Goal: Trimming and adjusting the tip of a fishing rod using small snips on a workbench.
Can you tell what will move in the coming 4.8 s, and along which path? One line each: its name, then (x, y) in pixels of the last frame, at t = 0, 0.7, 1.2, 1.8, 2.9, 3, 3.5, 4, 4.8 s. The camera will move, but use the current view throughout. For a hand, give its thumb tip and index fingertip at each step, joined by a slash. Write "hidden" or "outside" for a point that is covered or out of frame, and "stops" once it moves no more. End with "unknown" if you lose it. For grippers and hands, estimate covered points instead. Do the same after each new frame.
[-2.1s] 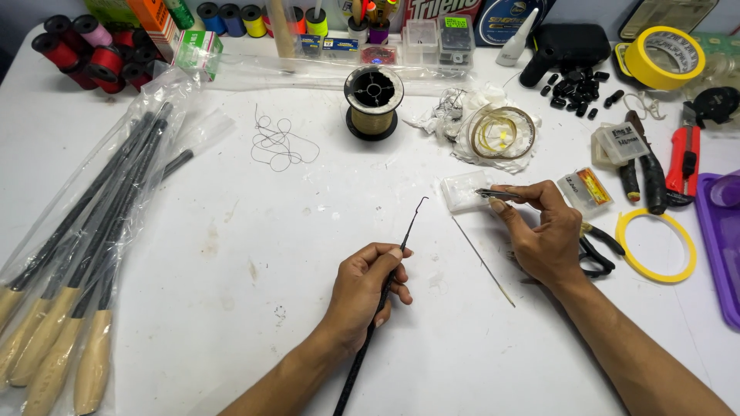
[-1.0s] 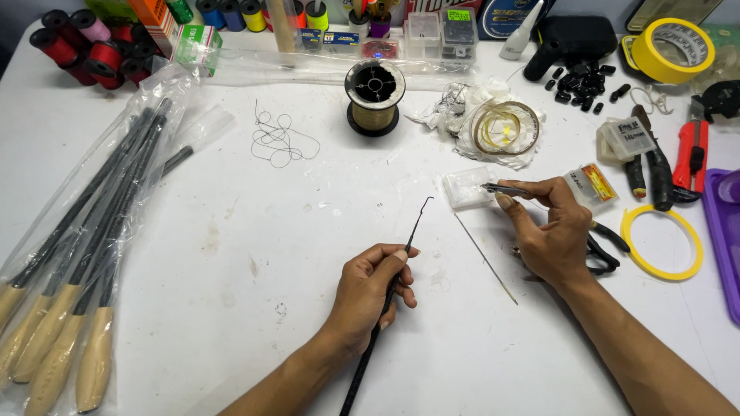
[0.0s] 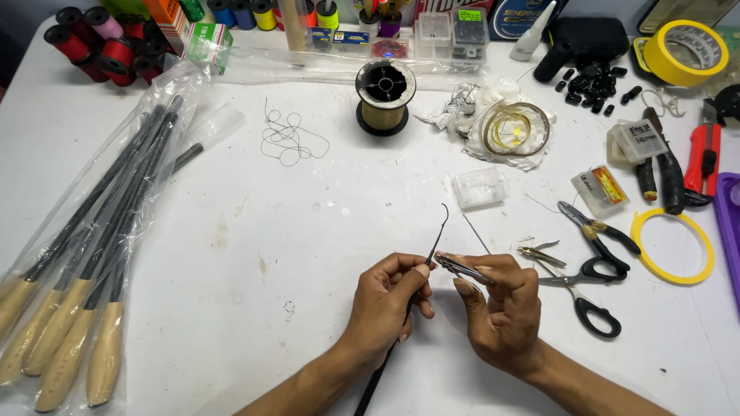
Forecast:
right hand: (463, 287)/(484, 273) (459, 288)/(481, 277) (451, 290)/(474, 281) stops

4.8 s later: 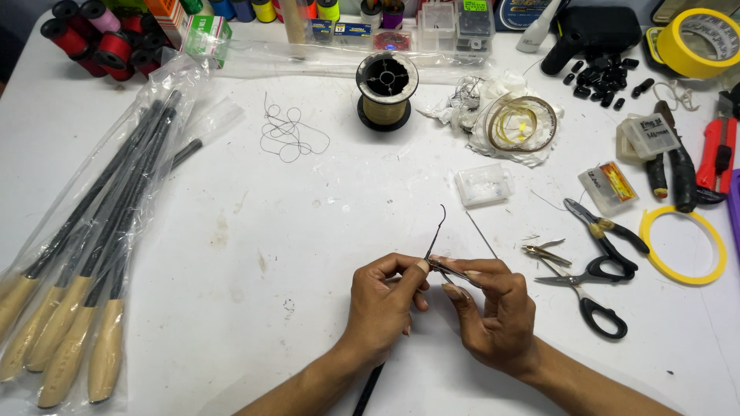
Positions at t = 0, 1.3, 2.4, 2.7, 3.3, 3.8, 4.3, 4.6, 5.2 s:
left hand: (426, 265)/(431, 279) (425, 263)/(432, 278) (419, 257)/(425, 270) (420, 256)/(428, 267) (417, 258)/(425, 271) (417, 257)/(425, 270) (416, 259)/(426, 269) (417, 259)/(426, 264) (423, 263)/(429, 263)
right hand: (454, 290)/(473, 279) (455, 289)/(475, 276) (457, 289)/(478, 269) (455, 288)/(475, 267) (450, 278)/(460, 265) (448, 278)/(458, 268) (447, 278)/(458, 269) (465, 267)/(464, 245) (455, 240)/(439, 249)

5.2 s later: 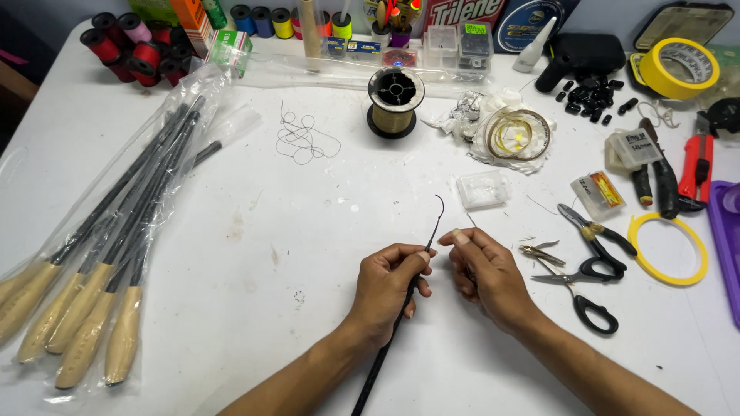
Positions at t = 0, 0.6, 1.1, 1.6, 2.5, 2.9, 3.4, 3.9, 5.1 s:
thin black fishing rod: (404, 305) (406, 309) (403, 300) (389, 299) (357, 281) (356, 278) (358, 278) (357, 278) (361, 283)
silver nail clipper: (467, 273) hidden hidden hidden (412, 191) (413, 192) (412, 191) (412, 190) (417, 189)
left hand: (428, 256)/(434, 258) (429, 259)/(436, 260) (414, 241)/(430, 261) (412, 235)/(422, 244) (371, 217)/(382, 225) (370, 214)/(380, 222) (372, 214)/(382, 222) (372, 213)/(383, 221) (378, 218)/(388, 220)
right hand: (458, 237)/(442, 247) (435, 227)/(445, 248) (437, 205)/(437, 224) (434, 198)/(433, 203) (407, 200)/(417, 177) (408, 203)/(422, 187) (406, 200)/(421, 185) (406, 199)/(420, 186) (415, 196)/(428, 184)

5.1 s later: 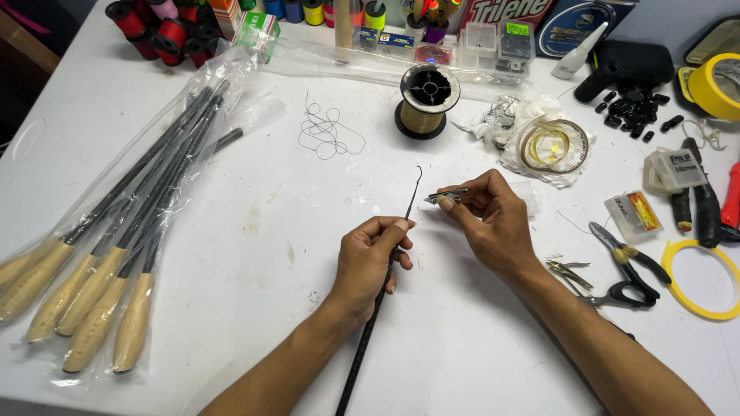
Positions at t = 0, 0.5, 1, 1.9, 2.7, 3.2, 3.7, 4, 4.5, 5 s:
thin black fishing rod: (382, 290) (418, 304) (419, 300) (417, 298) (417, 299) (418, 300) (429, 318) (431, 319) (431, 313) (434, 310)
silver nail clipper: (446, 195) (560, 193) (550, 204) (549, 208) (548, 208) (554, 207) (531, 254) (523, 260) (510, 274) (499, 277)
left hand: (404, 224)/(414, 226) (445, 256)/(452, 261) (442, 257)/(451, 264) (439, 255)/(448, 262) (438, 255)/(449, 254) (439, 256)/(451, 257) (451, 270)/(462, 273) (457, 272)/(467, 274) (455, 271)/(469, 264) (457, 274)/(467, 266)
right hand: (443, 203)/(458, 191) (555, 199)/(585, 199) (543, 213)/(562, 209) (539, 217)/(560, 212) (538, 217)/(559, 213) (547, 217)/(570, 214) (525, 271)/(561, 267) (516, 278)/(550, 273) (507, 291)/(540, 287) (494, 296)/(526, 289)

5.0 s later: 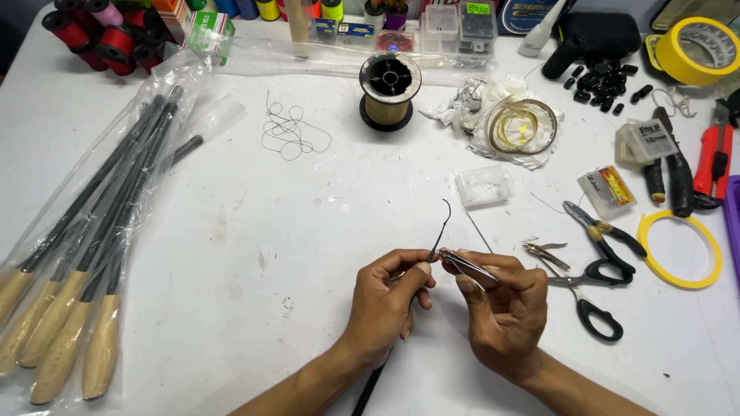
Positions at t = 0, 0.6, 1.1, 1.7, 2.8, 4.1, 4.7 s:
left hand: (426, 267)/(438, 258) (428, 262)/(436, 266) (427, 262)/(435, 267) (429, 260)/(435, 271) (428, 258)/(432, 276) stops
right hand: (465, 286)/(495, 277) (459, 288)/(487, 278) (458, 287)/(487, 279) (454, 288)/(483, 279) (452, 291)/(479, 283) (456, 291)/(488, 281) (456, 290)/(487, 280)

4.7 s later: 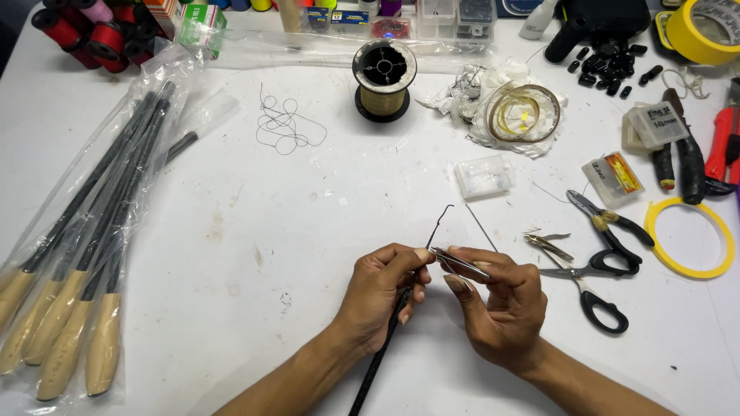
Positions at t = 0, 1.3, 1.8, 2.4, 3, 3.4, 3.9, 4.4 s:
thin black fishing rod: (400, 305) (402, 307) (398, 308) (377, 302) (364, 296) (362, 293) (363, 291) (363, 284)
silver nail clipper: (460, 265) (459, 262) (459, 260) (440, 275) stops
left hand: (426, 254)/(425, 268) (426, 255)/(427, 273) (424, 254)/(423, 274) (401, 249)/(405, 258) (388, 237)/(391, 245) stops
right hand: (454, 284)/(485, 274) (457, 281)/(485, 269) (458, 281)/(487, 267) (433, 285)/(442, 254) (433, 280)/(439, 286) stops

